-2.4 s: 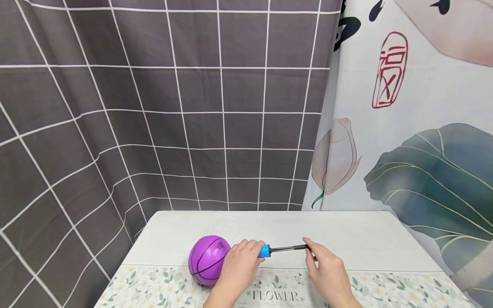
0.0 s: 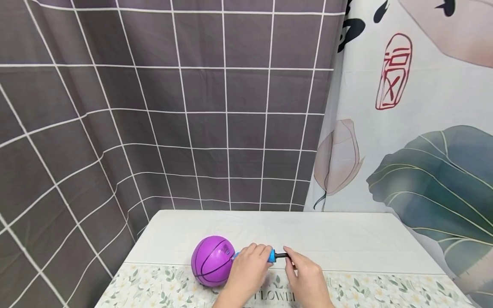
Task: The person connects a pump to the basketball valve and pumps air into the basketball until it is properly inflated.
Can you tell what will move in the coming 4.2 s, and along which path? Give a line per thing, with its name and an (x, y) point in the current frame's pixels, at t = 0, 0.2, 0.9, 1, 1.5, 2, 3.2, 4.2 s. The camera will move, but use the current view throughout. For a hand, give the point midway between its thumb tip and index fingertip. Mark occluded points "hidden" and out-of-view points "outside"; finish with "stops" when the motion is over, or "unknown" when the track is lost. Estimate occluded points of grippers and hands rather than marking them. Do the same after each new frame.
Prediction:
left hand: (275, 258) (273, 257) (269, 252) (271, 253) (276, 257) (266, 252) (269, 254) (276, 257)
right hand: (290, 254) (295, 252) (311, 248) (306, 249) (292, 254) (313, 247) (311, 249) (290, 255)

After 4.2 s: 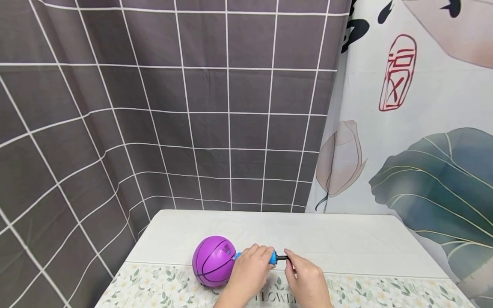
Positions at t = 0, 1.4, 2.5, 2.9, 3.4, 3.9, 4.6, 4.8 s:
right hand: (291, 256) (290, 258) (308, 252) (290, 258) (316, 252) (302, 254) (312, 254) (317, 254)

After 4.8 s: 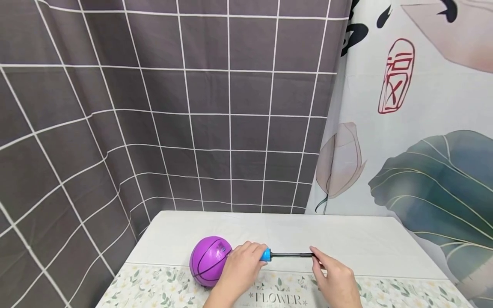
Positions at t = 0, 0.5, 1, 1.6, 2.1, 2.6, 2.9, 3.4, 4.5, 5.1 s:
left hand: (270, 257) (274, 258) (279, 263) (269, 256) (274, 259) (280, 263) (280, 263) (267, 257) (279, 266) (268, 256)
right hand: (317, 254) (305, 256) (294, 261) (318, 255) (310, 256) (291, 262) (292, 262) (313, 254) (294, 262) (317, 254)

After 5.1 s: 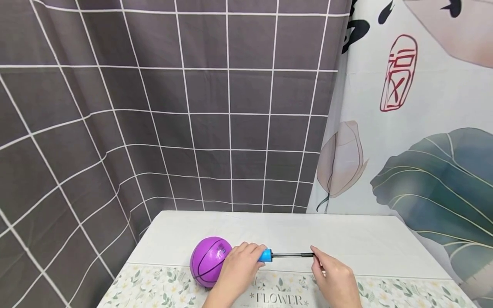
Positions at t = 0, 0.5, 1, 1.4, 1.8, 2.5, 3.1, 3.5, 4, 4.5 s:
small purple basketball: (211, 262) (211, 262) (211, 262) (211, 262) (211, 262) (216, 263) (221, 265) stops
blue hand pump with black plunger: (260, 256) (264, 259) (263, 259) (263, 261) (263, 262) (263, 262) (267, 264) (269, 264) stops
left hand: (268, 257) (279, 261) (279, 261) (277, 264) (276, 263) (259, 258) (240, 258) (239, 259) (240, 256) (239, 250)
right hand: (318, 254) (296, 258) (290, 260) (288, 263) (288, 264) (290, 264) (292, 264) (293, 263) (287, 267) (279, 275)

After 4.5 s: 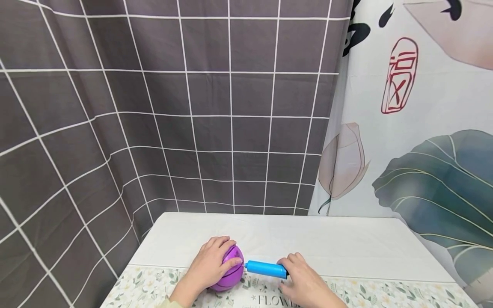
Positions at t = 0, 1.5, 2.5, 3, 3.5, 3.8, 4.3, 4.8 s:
blue hand pump with black plunger: (270, 269) (275, 265) (279, 267) (281, 268) (296, 264) (300, 263) (309, 266) (313, 269)
right hand: (281, 277) (276, 265) (280, 268) (283, 269) (298, 266) (301, 265) (310, 270) (315, 273)

